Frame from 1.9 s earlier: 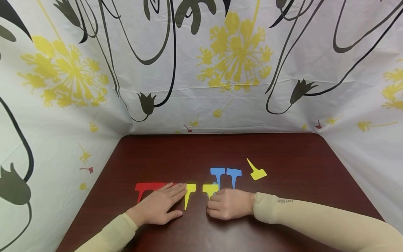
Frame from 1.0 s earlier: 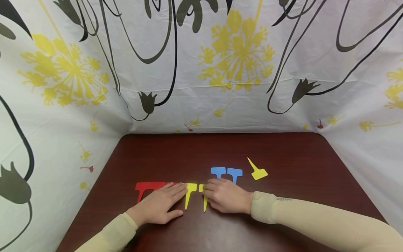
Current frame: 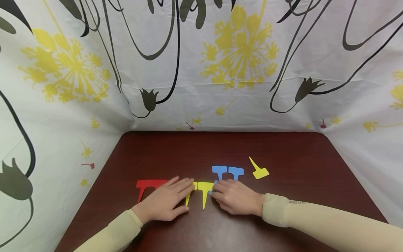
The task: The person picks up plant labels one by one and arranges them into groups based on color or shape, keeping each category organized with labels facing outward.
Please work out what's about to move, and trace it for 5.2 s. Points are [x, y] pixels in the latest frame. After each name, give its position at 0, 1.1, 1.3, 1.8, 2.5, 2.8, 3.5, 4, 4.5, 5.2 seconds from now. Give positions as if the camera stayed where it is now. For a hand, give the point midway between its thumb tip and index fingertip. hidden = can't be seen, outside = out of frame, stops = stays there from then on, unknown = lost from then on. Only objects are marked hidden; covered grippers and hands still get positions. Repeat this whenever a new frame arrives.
yellow T-shaped plant label: [259, 171] [259, 171] [259, 171] [267, 171] [268, 170] [273, 172] [278, 173] [256, 176] [232, 179] [230, 188]
blue T-shaped plant label: [212, 193] [236, 169] [240, 170] stops
blue T-shaped plant label: [236, 172] [250, 162] stops
left hand: [196, 198] [205, 201] [205, 201] [207, 201] [205, 200] [201, 200] [205, 201] unknown
right hand: [218, 198] [243, 179] [251, 173] [267, 161] [266, 159] [267, 160] [264, 159] [255, 162] [242, 185] [236, 207]

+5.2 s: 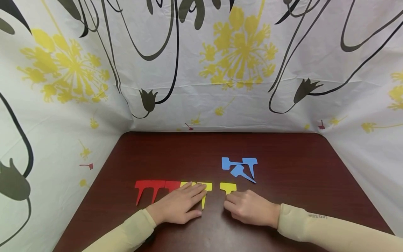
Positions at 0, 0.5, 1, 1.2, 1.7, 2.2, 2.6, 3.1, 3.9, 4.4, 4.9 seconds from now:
yellow T-shaped plant label: [228, 188] [223, 190] [219, 188] [218, 190] [218, 189] [221, 190] stops
right hand: [235, 208] [230, 211] [226, 205] [223, 198] [224, 196] [236, 173] [246, 164] [246, 164] [247, 163] [245, 162] [248, 168]

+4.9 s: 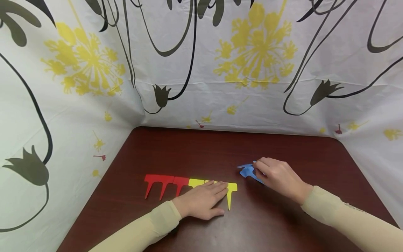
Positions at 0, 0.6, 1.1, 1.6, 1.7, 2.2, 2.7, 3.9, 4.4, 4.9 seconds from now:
blue T-shaped plant label: [245, 166] [246, 187] [247, 191] stops
blue T-shaped plant label: [248, 172] [248, 172] [248, 172] [248, 172] [248, 172] [248, 172] [248, 172] [250, 171] [255, 172] [263, 178]
right hand: [260, 170] [257, 190] [253, 207] [252, 198] [252, 197] [253, 196] [257, 188] [269, 181] [272, 178] [274, 186]

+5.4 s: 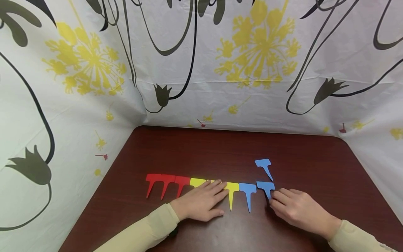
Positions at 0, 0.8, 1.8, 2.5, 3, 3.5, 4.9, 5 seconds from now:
blue T-shaped plant label: [264, 165] [264, 165] [264, 165] [264, 165] [263, 164] [264, 164] [279, 177] [279, 178]
right hand: [275, 203] [270, 199] [271, 199] [280, 182] [279, 182] [279, 180] [298, 190] [298, 192]

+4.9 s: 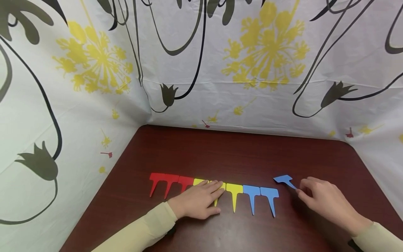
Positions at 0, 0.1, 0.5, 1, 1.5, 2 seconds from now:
blue T-shaped plant label: [285, 180] [285, 181] [287, 185] [289, 192] [289, 195] [289, 196]
right hand: [303, 193] [304, 196] [304, 204] [302, 217] [302, 221] [303, 222]

